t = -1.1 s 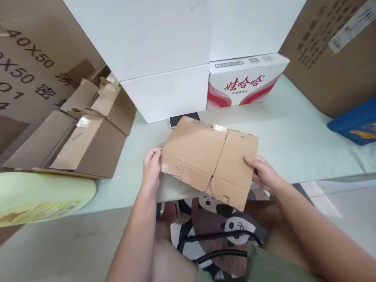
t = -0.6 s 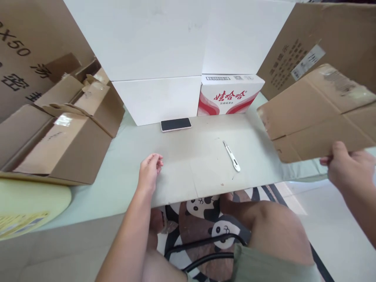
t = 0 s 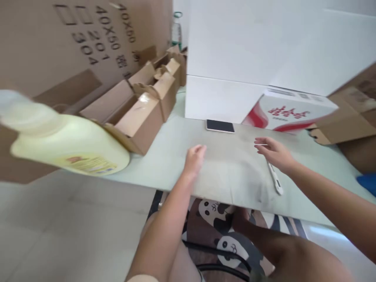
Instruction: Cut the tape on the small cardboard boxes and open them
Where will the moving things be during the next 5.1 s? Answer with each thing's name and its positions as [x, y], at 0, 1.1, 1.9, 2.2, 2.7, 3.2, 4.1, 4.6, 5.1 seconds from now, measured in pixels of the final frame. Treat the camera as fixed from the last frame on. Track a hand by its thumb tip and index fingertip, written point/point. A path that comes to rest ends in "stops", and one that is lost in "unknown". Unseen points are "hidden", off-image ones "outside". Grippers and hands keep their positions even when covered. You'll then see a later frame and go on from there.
small taped cardboard box: [130, 119] [132, 119] [197, 137] [226, 174] [254, 186] [263, 175] [245, 178] [223, 166] [222, 159]
left hand: [204, 147]/[198, 155] [171, 144]/[169, 150] [148, 141]/[153, 139] [186, 139]/[187, 135] [219, 145]/[217, 137] [233, 141]/[232, 139] [243, 161]/[246, 158] [220, 145]/[219, 140] [213, 144]/[210, 138]
right hand: [254, 146]/[253, 142] [139, 94]/[126, 93] [220, 143]/[225, 147] [256, 190]/[260, 199] [286, 221]/[288, 188] [291, 189]/[297, 177] [284, 206]/[269, 179] [269, 188]/[250, 169] [254, 189]/[248, 171]

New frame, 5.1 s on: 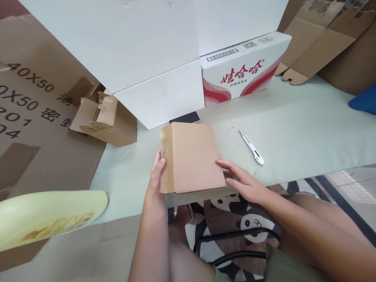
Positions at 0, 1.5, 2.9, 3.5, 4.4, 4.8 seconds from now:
left hand: [160, 157]/[166, 146] [169, 163]/[171, 145] [168, 161]/[171, 145] [168, 160]/[171, 145] [168, 155]/[172, 145] [168, 154]/[172, 145]

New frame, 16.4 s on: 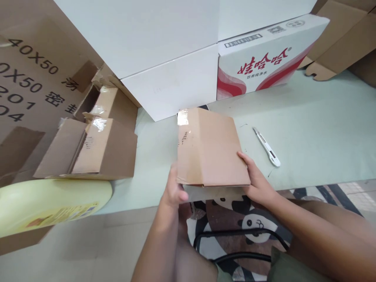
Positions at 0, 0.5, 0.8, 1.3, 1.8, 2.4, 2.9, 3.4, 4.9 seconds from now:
small taped cardboard box: [211, 149] [204, 149] [213, 148] [217, 145] [217, 144] [217, 144] [215, 141] stops
left hand: [190, 194]/[198, 163] [203, 179]/[195, 166] [211, 181]/[200, 168] [213, 177]/[199, 157] [217, 176]/[203, 159] [220, 177]/[207, 162] [213, 170]/[202, 158] [211, 170]/[200, 157] [214, 169]/[204, 162]
right hand: [233, 178]/[236, 153] [234, 173]/[227, 157] [243, 169]/[239, 162] [249, 163]/[241, 164] [248, 163]/[245, 162] [246, 166]/[236, 166] [244, 168]/[235, 162] [241, 173]/[234, 158] [240, 173]/[236, 160]

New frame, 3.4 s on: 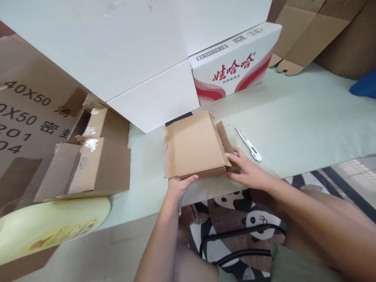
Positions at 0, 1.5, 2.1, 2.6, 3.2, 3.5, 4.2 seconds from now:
left hand: [196, 174]/[188, 163] [200, 173]/[192, 168] [200, 174]/[192, 163] [200, 173]/[194, 163] [202, 173]/[198, 165] stops

